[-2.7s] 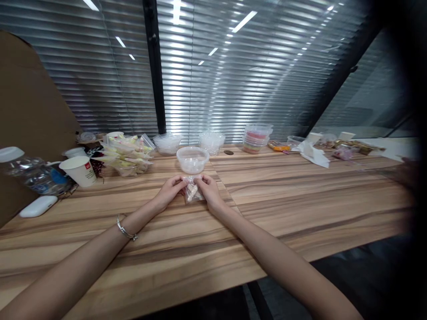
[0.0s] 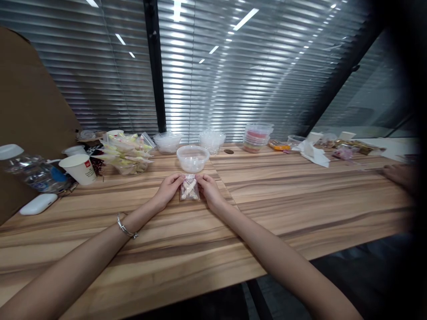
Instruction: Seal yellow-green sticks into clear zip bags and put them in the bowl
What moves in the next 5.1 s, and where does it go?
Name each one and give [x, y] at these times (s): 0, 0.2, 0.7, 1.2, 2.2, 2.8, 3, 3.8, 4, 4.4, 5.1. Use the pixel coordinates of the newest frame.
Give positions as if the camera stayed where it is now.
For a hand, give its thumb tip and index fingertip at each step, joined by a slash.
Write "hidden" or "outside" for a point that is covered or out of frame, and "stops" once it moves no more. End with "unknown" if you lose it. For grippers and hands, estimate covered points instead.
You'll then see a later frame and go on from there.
clear zip bag with pale stick: [189, 188] [190, 188] [191, 187] [190, 185] [192, 183] [187, 176] [186, 175] [171, 164] [168, 163] [161, 156] [103, 114]
left hand: [186, 177]/[188, 181] [186, 177]/[188, 181] [185, 177]/[186, 181] [184, 177]/[184, 180] [191, 183]/[188, 175] [187, 177]/[185, 177] [187, 177]/[185, 172] [172, 168]/[172, 167] [171, 168]/[168, 166] [165, 158]/[158, 154] [118, 125]/[107, 120]
right hand: [196, 176]/[197, 180] [196, 176]/[198, 181] [198, 175]/[199, 180] [197, 175]/[197, 178] [197, 174]/[199, 176] [191, 180]/[192, 176] [189, 183]/[188, 173] [195, 191]/[190, 185] [196, 189]/[191, 188] [198, 191]/[189, 189] [195, 191]/[190, 191]

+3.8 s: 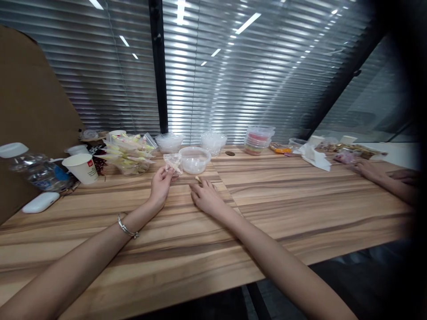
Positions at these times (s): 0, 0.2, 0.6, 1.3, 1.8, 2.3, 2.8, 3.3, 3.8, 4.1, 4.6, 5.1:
clear zip bag with pale stick: [173, 164] [170, 164] [163, 157] [108, 114] [112, 123] [115, 130] [119, 137] [122, 136] [125, 138] [124, 138] hidden hidden
left hand: [174, 169]/[173, 168] [172, 169]/[170, 167] [168, 159]/[160, 155] [122, 125]/[112, 120] unknown

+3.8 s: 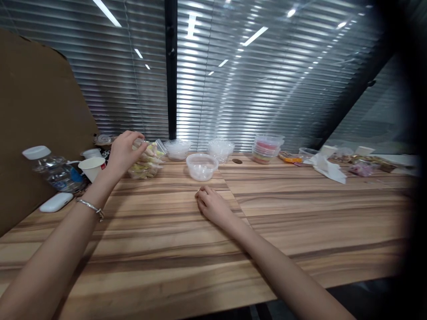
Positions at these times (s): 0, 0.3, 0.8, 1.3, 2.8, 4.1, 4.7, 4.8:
left hand: [147, 144]/[147, 139] [144, 143]/[146, 139] [152, 148]/[153, 139] [152, 151]/[152, 138] [126, 135]/[135, 137] [128, 139]/[135, 143] [140, 142]/[147, 146] [138, 142]/[145, 147]
right hand: [201, 199]/[198, 199] [201, 200]/[198, 199] [201, 199]/[198, 199] [201, 201]/[195, 195] [168, 149]/[164, 144] [156, 143]/[153, 142] stops

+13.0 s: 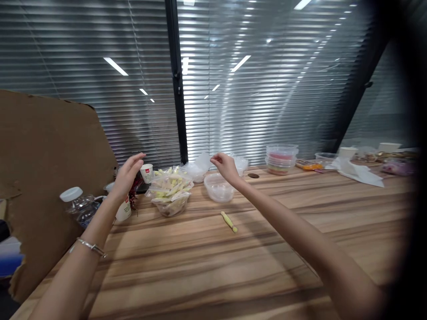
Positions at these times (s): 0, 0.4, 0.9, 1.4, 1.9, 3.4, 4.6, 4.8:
yellow-green stick: [229, 221] [229, 221] [227, 221] [226, 220] [228, 212] [224, 221] [214, 235] [213, 240]
small clear zip bag: [202, 164] [218, 182] [214, 214] [210, 218] [213, 222] [215, 238] stops
left hand: [143, 159]/[148, 154] [201, 184]/[200, 161] [229, 224]/[212, 193] [211, 225]/[215, 205] [222, 233]/[217, 211] [212, 216]/[230, 227] [210, 214]/[228, 220] [210, 215]/[227, 221]
right hand: [214, 160]/[212, 160] [231, 180]/[229, 185] [227, 219]/[223, 217] [230, 225]/[233, 223] [236, 207]/[236, 218] [235, 214]/[235, 210] unknown

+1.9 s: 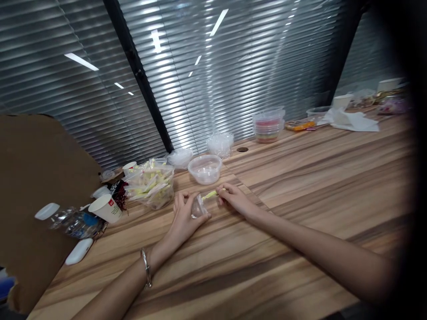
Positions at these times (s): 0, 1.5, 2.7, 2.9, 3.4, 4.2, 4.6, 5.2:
yellow-green stick: [211, 194] [207, 204] [197, 220] [196, 225] [201, 231] [204, 229] [208, 214] [211, 217]
small clear zip bag: [198, 207] [197, 223] [197, 222] [198, 223] [202, 228] [204, 228] [208, 214] [209, 216]
left hand: [209, 215]/[201, 195] [192, 203]/[211, 209] [191, 201]/[209, 203] [191, 202]/[209, 204] [195, 205]/[208, 208] [197, 207]/[203, 208] [196, 206]/[200, 203] [207, 217]/[209, 207]

